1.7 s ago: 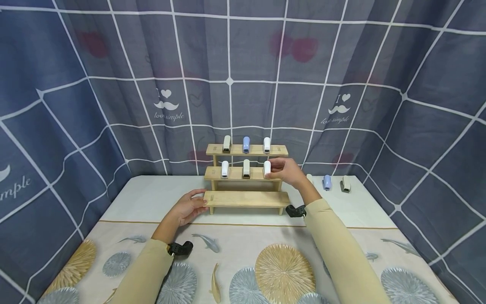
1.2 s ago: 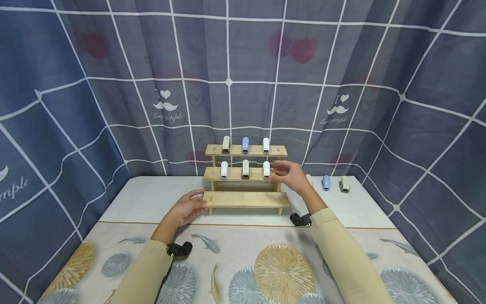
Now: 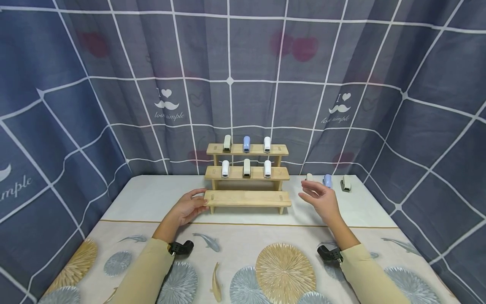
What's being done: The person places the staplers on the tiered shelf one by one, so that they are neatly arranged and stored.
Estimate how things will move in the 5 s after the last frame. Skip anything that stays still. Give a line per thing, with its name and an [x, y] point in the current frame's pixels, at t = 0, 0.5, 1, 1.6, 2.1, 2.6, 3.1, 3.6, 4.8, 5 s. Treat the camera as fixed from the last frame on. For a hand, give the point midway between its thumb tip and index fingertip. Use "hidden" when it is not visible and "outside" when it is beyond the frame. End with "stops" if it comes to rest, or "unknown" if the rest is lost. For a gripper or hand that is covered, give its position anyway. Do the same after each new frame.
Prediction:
right hand: [301, 189] [322, 194] [340, 188] [345, 182] [349, 183] [349, 184] [349, 184] [348, 184] [344, 186] [344, 186]

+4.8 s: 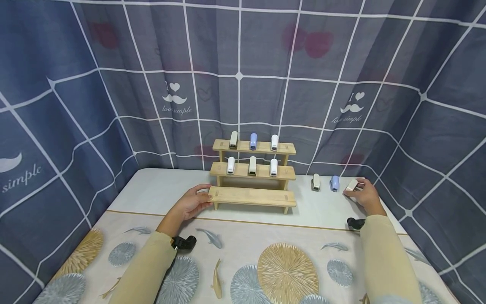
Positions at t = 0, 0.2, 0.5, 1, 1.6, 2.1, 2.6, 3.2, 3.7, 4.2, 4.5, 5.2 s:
cream mini stapler: [351, 186] [350, 187] [350, 188] [341, 190] [324, 196] [306, 202] [286, 206] [259, 202] [244, 197] [233, 192] [230, 191] [229, 190]
right hand: [353, 188] [353, 189] [352, 189] [340, 191] [323, 196] [305, 203] [285, 209] [256, 205] [240, 199] [230, 195] [226, 193] [225, 192]

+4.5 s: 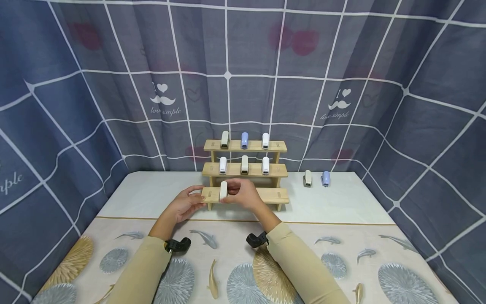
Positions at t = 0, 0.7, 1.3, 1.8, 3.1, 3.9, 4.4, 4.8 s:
right hand: [219, 193] [218, 192] [228, 193] [253, 195] [324, 183] [326, 178] stops

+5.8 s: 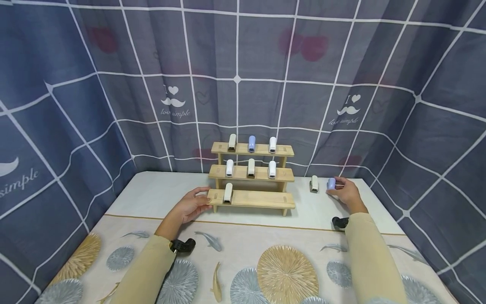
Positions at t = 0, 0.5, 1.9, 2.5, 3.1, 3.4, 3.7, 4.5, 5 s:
blue mini stapler: [331, 184] [331, 186] [324, 197] [314, 202] [298, 206] [288, 207] [279, 206] [258, 198] [251, 194]
right hand: [332, 185] [332, 188] [323, 198] [313, 203] [295, 208] [286, 209] [276, 209] [254, 200] [247, 198]

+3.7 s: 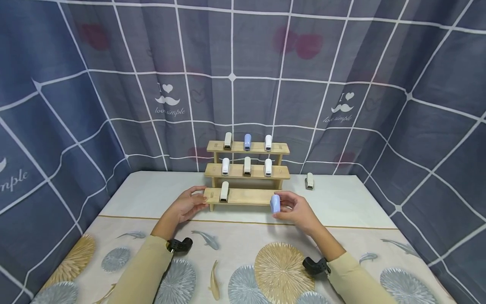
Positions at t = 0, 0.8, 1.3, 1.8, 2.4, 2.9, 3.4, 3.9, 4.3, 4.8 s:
blue mini stapler: [276, 203] [254, 196] [248, 193] stops
right hand: [273, 206] [251, 198] [243, 196] [242, 195] [244, 195] [257, 198] [274, 200] [292, 201] [306, 195] [311, 186]

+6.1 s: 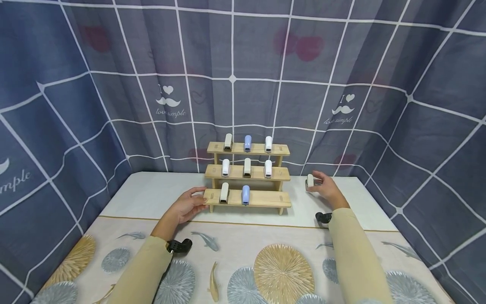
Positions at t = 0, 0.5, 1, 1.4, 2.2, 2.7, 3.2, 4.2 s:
cream mini stapler: [310, 182] [310, 182] [310, 181] [309, 181] [309, 181] [308, 185] [307, 191] [300, 201]
right hand: [310, 181] [309, 181] [309, 181] [309, 181] [309, 182] [307, 186] [305, 191] [299, 203]

